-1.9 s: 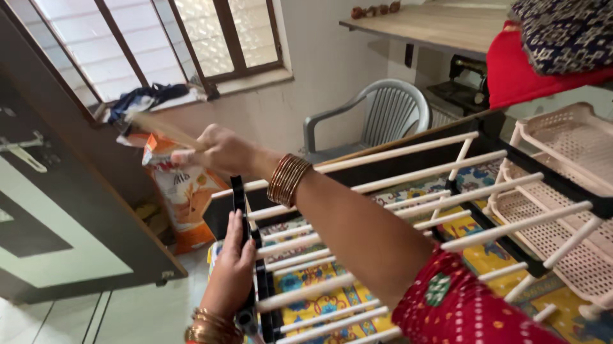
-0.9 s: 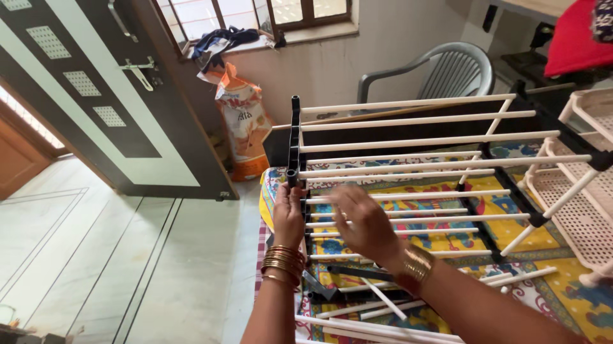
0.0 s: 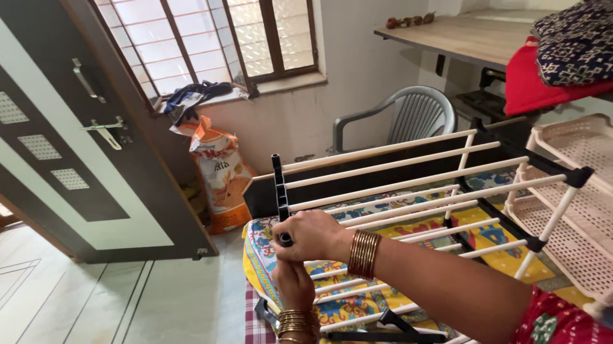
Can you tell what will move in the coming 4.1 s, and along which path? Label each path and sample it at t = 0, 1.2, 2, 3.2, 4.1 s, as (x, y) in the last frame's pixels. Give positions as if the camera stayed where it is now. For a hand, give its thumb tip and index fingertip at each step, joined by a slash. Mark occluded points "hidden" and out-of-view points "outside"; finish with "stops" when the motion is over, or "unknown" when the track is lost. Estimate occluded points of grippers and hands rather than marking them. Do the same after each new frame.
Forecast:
black and white shoe rack: (412, 215) (419, 232) (402, 233) (398, 229) (395, 228)
long white rod: (436, 202) (437, 220) (425, 220) (407, 227) (430, 224)
left hand: (295, 253)/(288, 240) (285, 224)/(283, 232) (497, 213)/(492, 194) (550, 211)/(535, 210) (540, 208)/(527, 207)
right hand: (275, 249)/(283, 241) (297, 259)/(304, 254) (585, 180)/(588, 173) (593, 185)/(558, 180) (587, 187)/(553, 181)

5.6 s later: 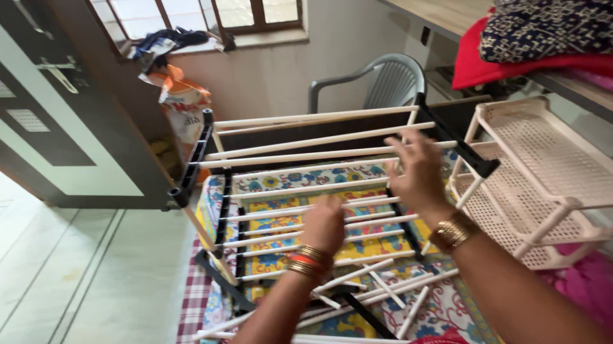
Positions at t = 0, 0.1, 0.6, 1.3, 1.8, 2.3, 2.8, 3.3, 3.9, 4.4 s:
black and white shoe rack: (321, 196) (321, 196) (318, 191) (324, 190) (331, 193) (324, 191) (325, 189) (310, 199) stops
long white rod: (321, 156) (321, 156) (321, 154) (336, 147) (345, 176) (380, 274) (304, 301) hidden hidden hidden
long white rod: (321, 140) (321, 140) (321, 140) (321, 140) (321, 140) (321, 140) (321, 140) (312, 145) (307, 152) (309, 149)
left hand: (337, 216)/(339, 209) (279, 181)/(283, 175) (198, 163)/(201, 178) (200, 160)/(204, 176) (202, 161)/(207, 179) (197, 160)/(201, 178) (250, 143)/(252, 131) (401, 132)/(404, 131) (415, 137)/(401, 142) (414, 131)/(404, 136)
right hand: (392, 162)/(392, 143) (350, 167)/(348, 147) (210, 176)/(201, 164) (198, 170)/(207, 175) (208, 179)/(215, 178) (243, 274)/(253, 275) (384, 132)/(385, 126) (432, 119)/(440, 121) (427, 120)/(431, 121) (428, 120)/(431, 122)

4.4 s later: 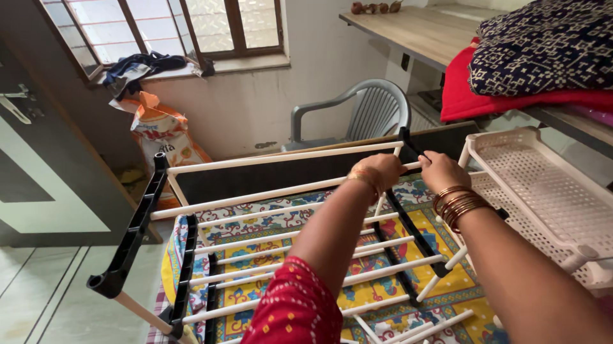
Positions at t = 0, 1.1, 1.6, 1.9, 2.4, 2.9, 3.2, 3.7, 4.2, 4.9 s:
black and white shoe rack: (292, 244) (297, 243) (302, 247) (302, 245) (307, 243) (309, 239) (306, 239) (300, 241) (307, 241) (308, 241)
long white rod: (292, 189) (329, 310) outside (340, 332) hidden hidden hidden hidden hidden hidden
long white rod: (287, 158) (287, 158) (287, 158) (287, 158) (287, 158) (287, 158) (289, 153) (295, 156) (299, 157) (308, 157)
left hand: (406, 168)/(395, 172) (442, 319)/(442, 308) (425, 337)/(429, 326) (408, 326)/(415, 310) (256, 247)/(264, 237) (171, 194)/(164, 172) (183, 204)/(156, 166) (170, 215)/(164, 172) (171, 210)/(169, 172) (173, 208)/(172, 173)
right hand: (420, 157)/(423, 157) (421, 158)/(427, 149) (416, 170)/(427, 147) (414, 172)/(428, 148) (404, 175)/(421, 149) (229, 174)/(221, 152) (186, 185)/(177, 166) (177, 182)/(192, 181) (180, 182)/(196, 184) (187, 183)/(201, 183)

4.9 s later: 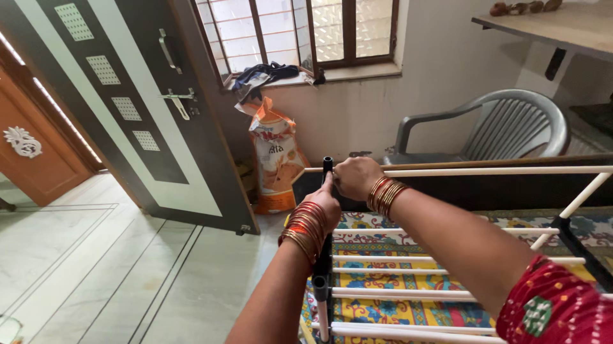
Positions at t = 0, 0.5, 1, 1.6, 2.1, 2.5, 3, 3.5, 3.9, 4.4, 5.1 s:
black and white shoe rack: (455, 263) (460, 264) (457, 265) (455, 256) (456, 268) (437, 259) (444, 249) (436, 260) (441, 267) (440, 267) (472, 274)
long white rod: (476, 171) (480, 174) (470, 173) (464, 181) (464, 181) (448, 190) (427, 207) (407, 246) (456, 325) outside hidden
left hand: (329, 203)/(327, 170) (332, 198)/(317, 168) (328, 156)/(322, 166) (333, 162)/(317, 152) (438, 170)/(420, 146) (537, 181)/(526, 173) (600, 172)/(589, 170) (608, 211)/(604, 213) outside outside outside/(362, 326)
right hand: (337, 181)/(347, 182) (333, 182)/(341, 186) (327, 182)/(332, 178) (354, 210)/(367, 195) (599, 155)/outside outside outside outside outside outside (577, 165)/(587, 153)

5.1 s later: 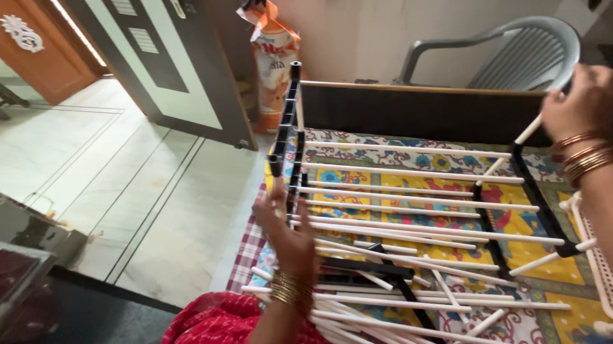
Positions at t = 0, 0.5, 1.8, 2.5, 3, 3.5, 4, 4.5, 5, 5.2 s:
black and white shoe rack: (421, 186) (406, 186) (431, 184) (434, 189) (420, 197) (417, 195) (428, 180) (430, 146) (432, 164) (429, 175)
short white rod: hidden hidden (294, 231) (294, 231) (300, 219) (307, 207) (313, 194) (320, 181) (349, 199) (317, 273)
left hand: (310, 209)/(296, 193) (280, 171)/(281, 154) (307, 229)/(303, 217) (298, 245)/(302, 228) (329, 205)/(318, 186) (335, 211)/(317, 198) (316, 193)/(318, 190) (324, 159)/(328, 175) (352, 194)/(353, 202) (312, 196)/(318, 194)
right hand: (541, 91)/(555, 80) (264, 155)/(276, 151) (325, 97)/(339, 130) (334, 93)/(351, 128) (318, 98)/(335, 130) (329, 99)/(345, 140) (302, 140)/(315, 139) (330, 104)/(334, 118) (307, 134)/(319, 137) (297, 159)/(313, 151)

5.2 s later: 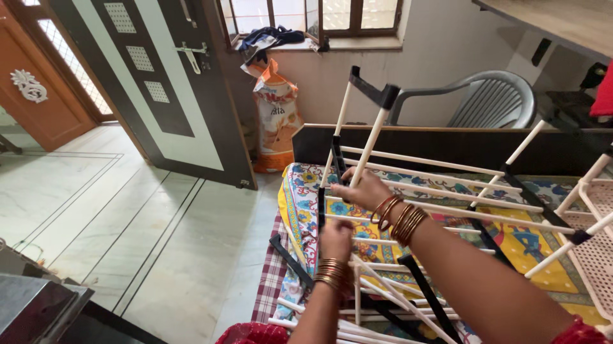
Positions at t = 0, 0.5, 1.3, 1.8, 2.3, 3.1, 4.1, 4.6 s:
black and white shoe rack: (450, 196) (450, 200) (449, 199) (446, 198) (443, 202) (439, 200) (420, 207) (424, 216)
long white rod: (465, 214) (461, 233) (462, 216) (460, 207) (457, 214) (457, 233) (474, 250) (449, 276)
left hand: (346, 222)/(350, 221) (363, 168)/(362, 174) (347, 150)/(351, 168) (347, 190)/(345, 190) (344, 204)/(347, 203) (345, 197)/(345, 198) (316, 194)/(322, 192) (306, 200)/(303, 194)
right hand: (334, 189)/(345, 182) (332, 225)/(338, 220) (336, 227)/(342, 221) (344, 227)/(351, 219) (342, 230)/(348, 223) (333, 227)/(334, 222) (367, 231)/(375, 239) (339, 247)/(340, 229)

